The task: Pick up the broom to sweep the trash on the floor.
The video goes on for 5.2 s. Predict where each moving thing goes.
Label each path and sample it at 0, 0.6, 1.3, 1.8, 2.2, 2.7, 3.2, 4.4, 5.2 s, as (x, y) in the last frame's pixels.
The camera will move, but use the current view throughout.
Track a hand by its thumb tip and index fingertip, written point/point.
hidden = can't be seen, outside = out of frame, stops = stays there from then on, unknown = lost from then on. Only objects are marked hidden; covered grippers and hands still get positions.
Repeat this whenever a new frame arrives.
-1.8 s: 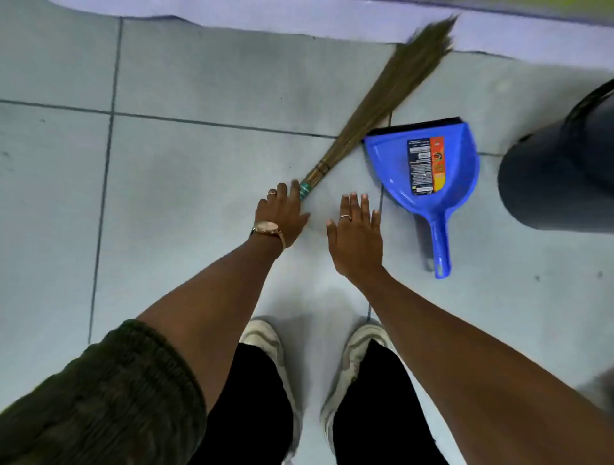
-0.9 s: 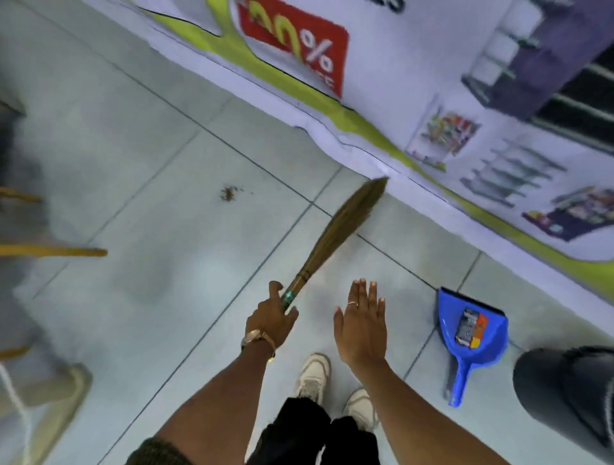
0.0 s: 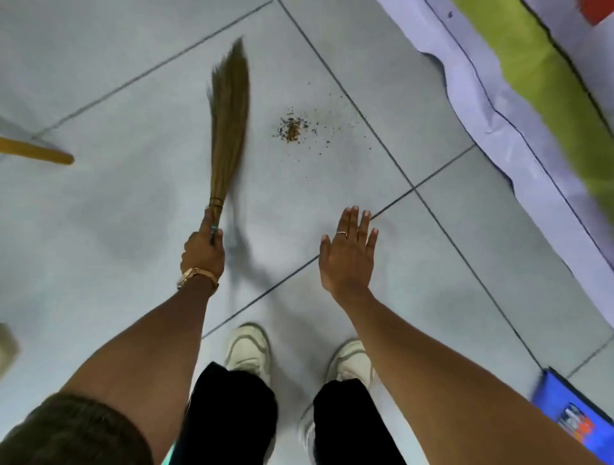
straw hand broom: (225, 151) (312, 133) (377, 167) (306, 155) (248, 70) (280, 105) (152, 159) (296, 252) (551, 333)
small pile of brown crumbs: (291, 128) (291, 128) (291, 128) (291, 128) (291, 128) (316, 137) (316, 143) stops
left hand: (218, 229)/(205, 205) (268, 266)/(254, 227) (325, 243)/(335, 212) (276, 244)/(276, 209) (226, 146)/(224, 119) (226, 165)/(241, 143) (138, 313)/(134, 252) (222, 338)/(243, 293) outside/(407, 385)
right hand: (329, 234)/(352, 208) (344, 232)/(377, 209) (368, 236)/(393, 223) (336, 235)/(365, 217) (330, 219)/(362, 199) (338, 227)/(372, 207) (319, 283)/(362, 249) (320, 340)/(358, 304) outside/(565, 455)

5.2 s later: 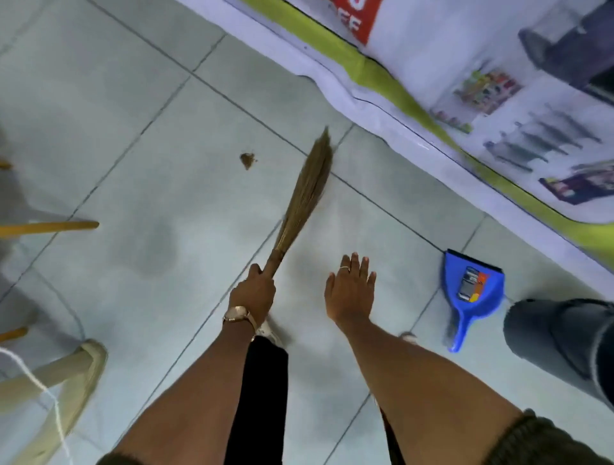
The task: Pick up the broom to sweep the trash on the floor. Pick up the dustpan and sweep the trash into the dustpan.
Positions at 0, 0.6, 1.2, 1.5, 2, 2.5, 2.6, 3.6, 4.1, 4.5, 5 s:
straw hand broom: (301, 205) (444, 262) (438, 249) (422, 209) (190, 150) (208, 166) (214, 166) (214, 147) (239, 165) (234, 173) (234, 184)
blue plastic dustpan: (471, 290) (471, 290) (463, 285) (423, 261) (301, 203) (271, 187) (268, 184) (274, 182) (279, 183) (281, 185) (286, 187)
small pile of brown crumbs: (248, 160) (248, 160) (248, 160) (248, 160) (248, 160) (248, 160) (236, 159) (268, 175) (273, 174) (278, 178) (282, 180)
left hand: (267, 283)/(273, 247) (417, 301)/(405, 282) (396, 297)/(389, 289) (387, 273)/(374, 252) (188, 202)/(177, 184) (210, 214)/(205, 203) (209, 215)/(206, 203) (229, 200)/(216, 178) (234, 207)/(231, 193) (236, 221)/(227, 201) (231, 229)/(227, 217)
right hand: (334, 272)/(349, 253) (469, 338)/(486, 337) (465, 329)/(469, 326) (461, 311)/(461, 289) (331, 219)/(328, 211) (290, 200)/(294, 197) (288, 200)/(292, 196) (293, 206)/(298, 193) (299, 208)/(302, 194) (301, 209)/(304, 196) (308, 208)/(311, 196)

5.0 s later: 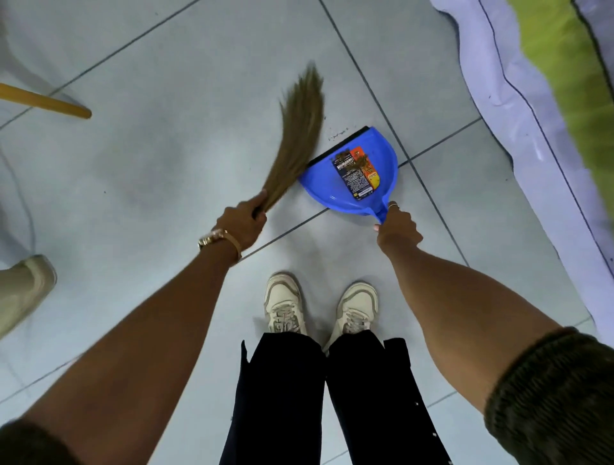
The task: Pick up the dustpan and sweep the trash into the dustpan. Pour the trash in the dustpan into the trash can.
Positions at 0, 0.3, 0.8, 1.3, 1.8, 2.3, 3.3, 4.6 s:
straw hand broom: (294, 149) (322, 197) (313, 124) (339, 198) (322, 195) (307, 179) (373, 129) outside
blue plastic dustpan: (356, 177) (357, 183) (377, 202) (375, 188) (363, 195) (365, 200) (511, 244) outside
small pile of brown crumbs: (353, 163) (361, 173) (374, 189) (368, 185) (362, 181) (365, 187) (479, 215) outside
left hand: (264, 213)/(264, 192) (279, 259)/(288, 227) (288, 182)/(285, 160) (294, 256)/(302, 222) (296, 254)/(296, 230) (283, 230)/(282, 200) (303, 295)/(300, 206) outside
right hand: (380, 227)/(391, 210) (386, 234)/(395, 211) (397, 255)/(409, 241) (403, 239)/(409, 222) (388, 246)/(398, 222) (390, 255)/(400, 229) (515, 375)/(530, 347) outside

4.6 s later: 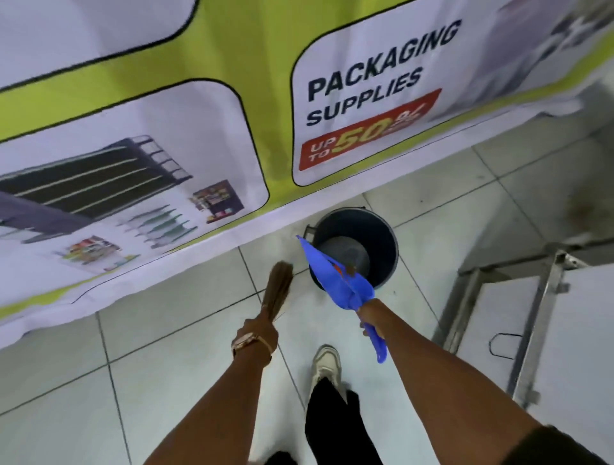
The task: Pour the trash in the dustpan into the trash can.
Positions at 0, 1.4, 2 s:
straw hand broom: (274, 295) (191, 307) (239, 297)
blue plastic dustpan: (338, 280) (263, 313) (284, 307)
left hand: (268, 321)/(265, 300) (183, 370)/(168, 351) (234, 338)/(226, 324)
right hand: (360, 315)/(363, 317) (286, 374)/(295, 354) (305, 336)/(311, 324)

